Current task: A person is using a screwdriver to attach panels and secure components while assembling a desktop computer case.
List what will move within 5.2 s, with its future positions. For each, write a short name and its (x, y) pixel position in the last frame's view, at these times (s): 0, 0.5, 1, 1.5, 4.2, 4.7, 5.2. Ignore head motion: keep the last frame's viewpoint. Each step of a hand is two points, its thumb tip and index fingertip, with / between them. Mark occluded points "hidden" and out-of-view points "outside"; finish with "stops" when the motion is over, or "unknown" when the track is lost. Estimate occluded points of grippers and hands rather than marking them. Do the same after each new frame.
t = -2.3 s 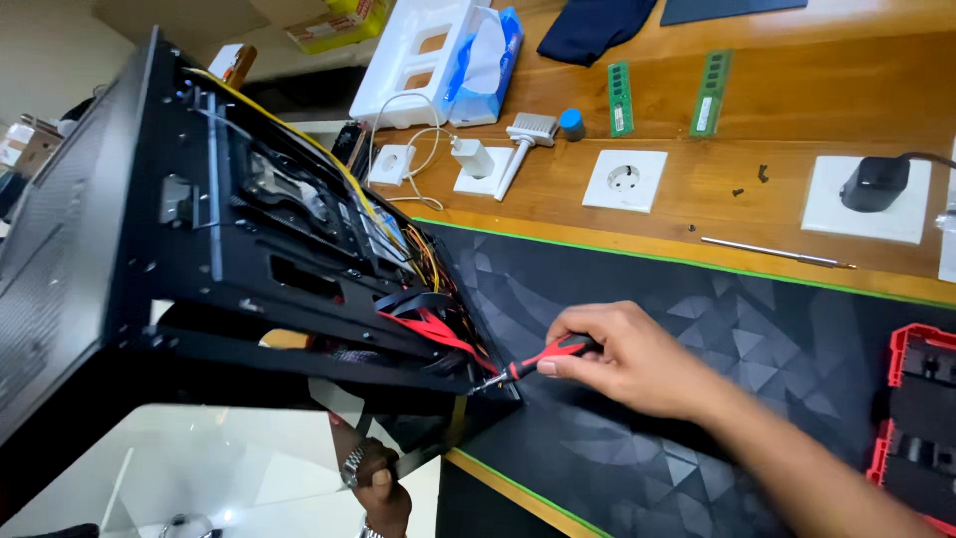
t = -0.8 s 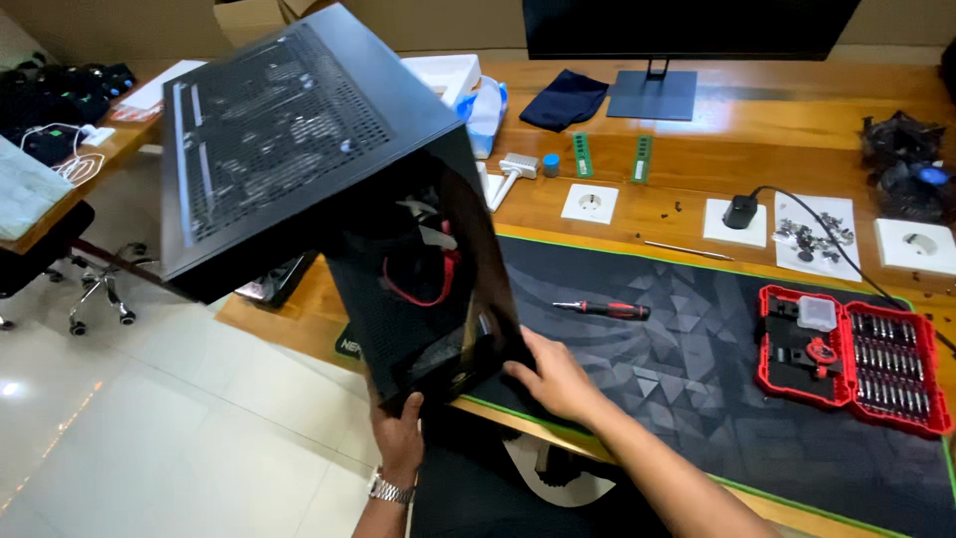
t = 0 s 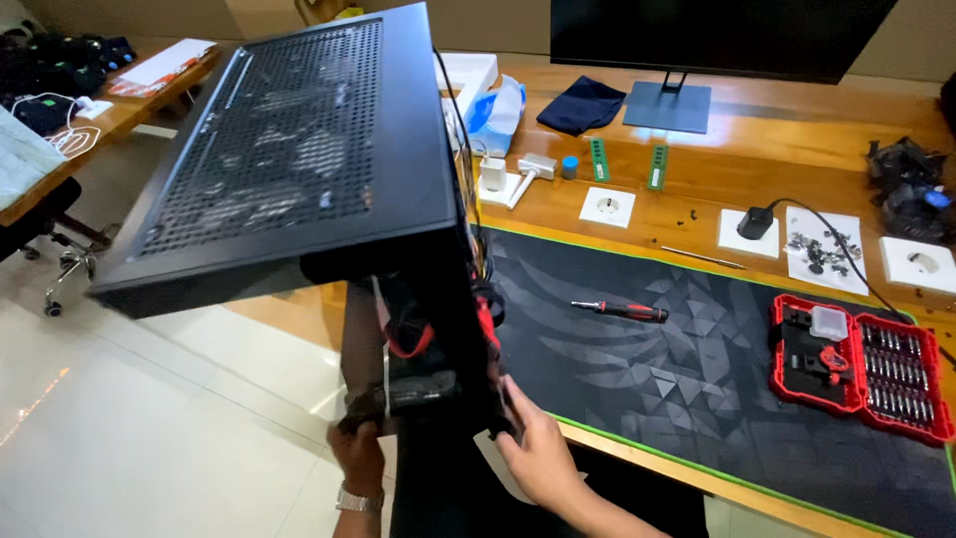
black computer case: (336, 224) (313, 235) (318, 223) (409, 193) hidden (434, 198) (434, 198)
left hand: (374, 419)/(368, 435) (360, 428)/(365, 419) (342, 405)/(348, 386) (357, 326)/(368, 327) unknown
right hand: (504, 434)/(505, 374) (512, 234)/(500, 231) (484, 219)/(471, 220) (570, 234)/(556, 234) outside unknown

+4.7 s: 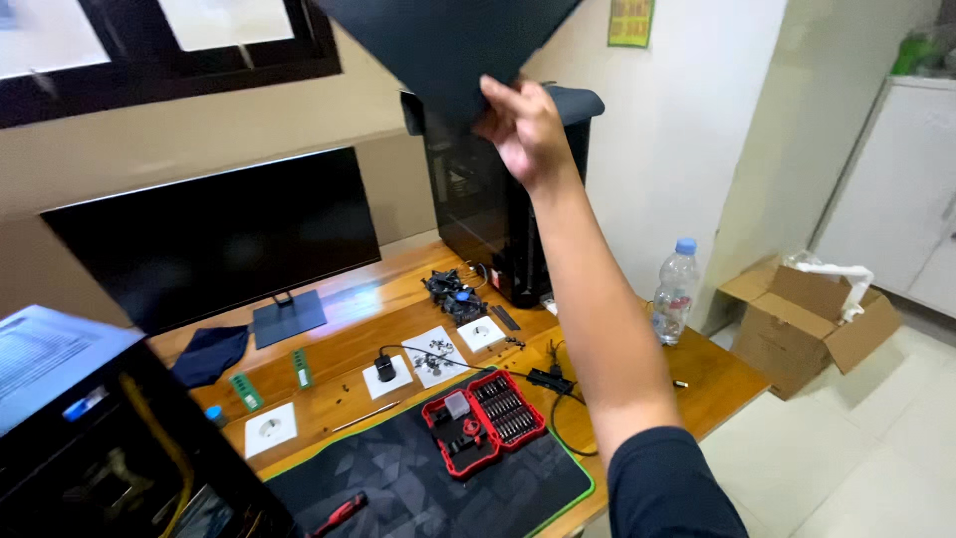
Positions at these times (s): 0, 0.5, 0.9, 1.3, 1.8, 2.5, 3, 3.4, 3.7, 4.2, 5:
black metal side panel: (448, 42) (342, 184) (345, 341) (357, 394) (235, 499) outside outside outside outside outside outside
right hand: (483, 83)/(484, 73) (442, 337)/(438, 313) (473, 456)/(456, 432) (457, 429)/(452, 396) (329, 452)/(330, 420) (198, 514)/(210, 477) (209, 505)/(225, 461) (216, 489)/(256, 445) (211, 492)/(256, 450) (207, 486)/(250, 448) (214, 467)/(249, 440)

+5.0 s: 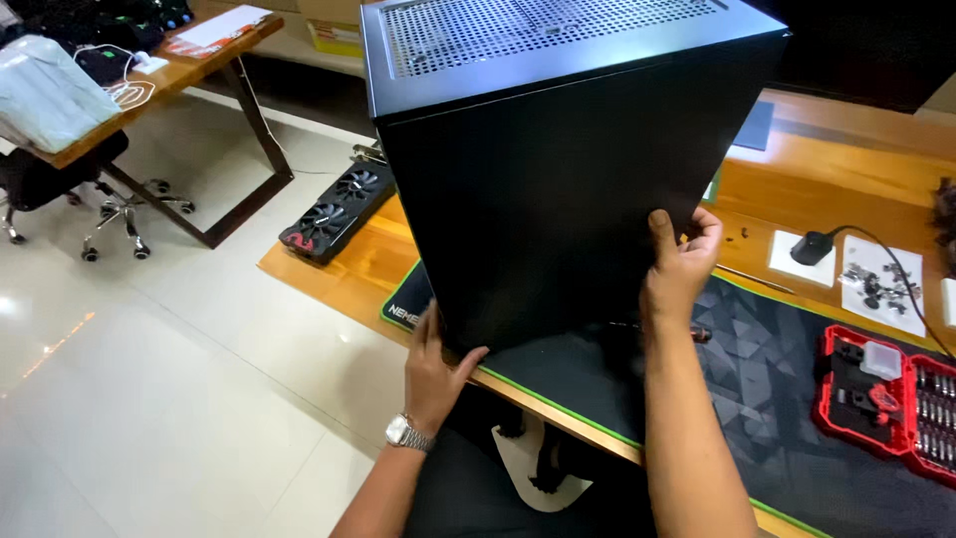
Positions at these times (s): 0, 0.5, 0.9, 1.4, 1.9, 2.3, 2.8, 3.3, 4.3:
black metal side panel: (560, 202) (565, 200) (568, 191) (570, 187) (541, 196) (539, 195) (532, 198) (552, 199) (555, 217)
left hand: (486, 347)/(433, 301) (479, 342)/(442, 314) (473, 347)/(439, 318) (469, 340)/(440, 314) (467, 342)/(435, 312) (467, 341)/(447, 328) (460, 346)/(453, 339) (462, 351)/(442, 319) (475, 341)/(448, 324)
right hand: (655, 207)/(688, 208) (638, 221)/(685, 207) (625, 229)/(683, 208) (614, 205)/(717, 146) (547, 116)/(615, 34) (542, 107)/(612, 36) (539, 128)/(625, 26) (641, 185)/(716, 154) (650, 294)/(653, 281)

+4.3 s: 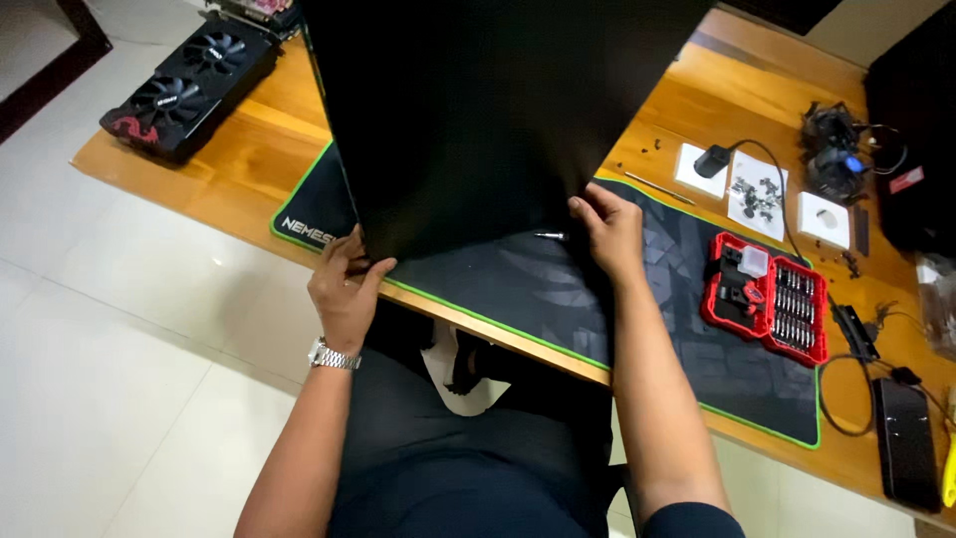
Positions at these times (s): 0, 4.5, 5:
black metal side panel: (485, 112) (463, 195) (463, 195)
right hand: (574, 204)/(579, 190) (559, 232)/(566, 232) (548, 242)/(548, 250)

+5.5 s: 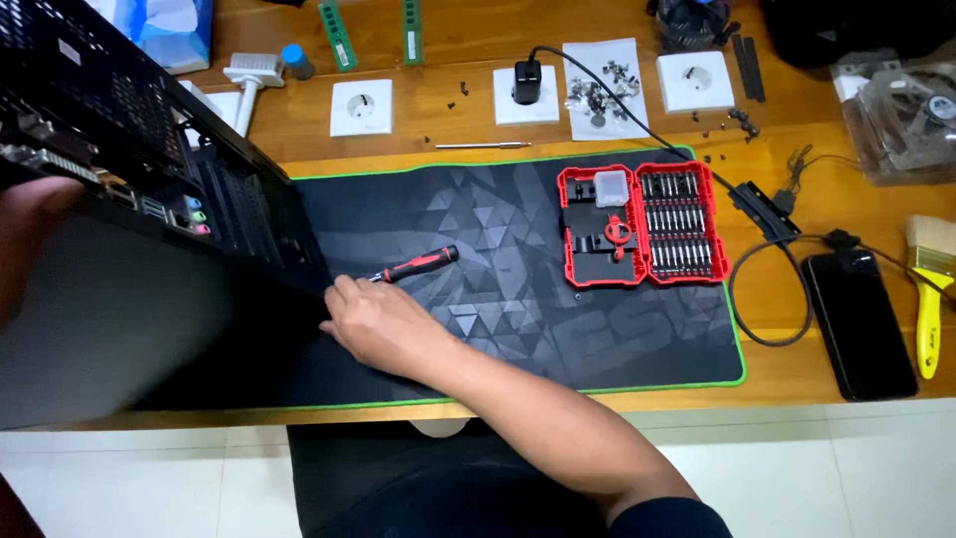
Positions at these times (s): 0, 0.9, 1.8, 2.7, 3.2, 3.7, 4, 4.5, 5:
small black screw: (451, 105) (451, 105) (430, 212) (488, 295) (488, 295) (488, 295) (488, 295) hidden hidden
small black screw: (578, 296) (578, 296) hidden hidden (572, 303) (548, 314) (438, 257) outside (9, 199)
left hand: (91, 181)/(111, 218) (104, 184)/(34, 162) (87, 151)/(17, 126) (103, 169)/(69, 147) unknown
right hand: (324, 325)/(341, 307) (435, 155)/(429, 147) (432, 211)/(424, 217) (522, 309)/(521, 298) (593, 307)/(582, 304) (545, 311)/(552, 314) (408, 253)/(410, 247) outside outside

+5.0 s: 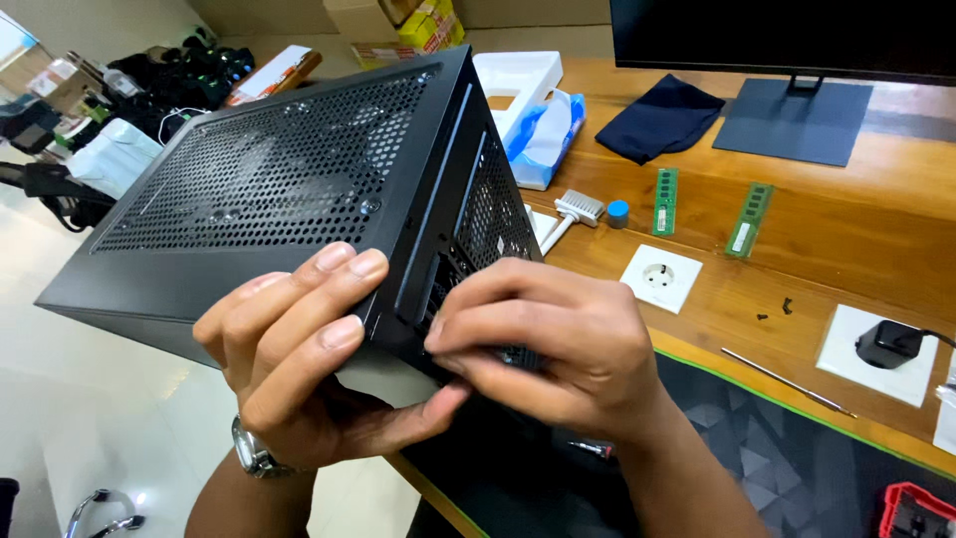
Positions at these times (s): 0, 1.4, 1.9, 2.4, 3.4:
left hand: (459, 390)/(345, 331) (451, 387)/(348, 324) (448, 387)/(351, 324) (448, 388)/(351, 327) (422, 434)/(345, 333)
right hand: (445, 353)/(436, 342) (426, 361)/(436, 338) (420, 367)/(431, 329) (422, 351)/(432, 341) (425, 359)/(443, 358)

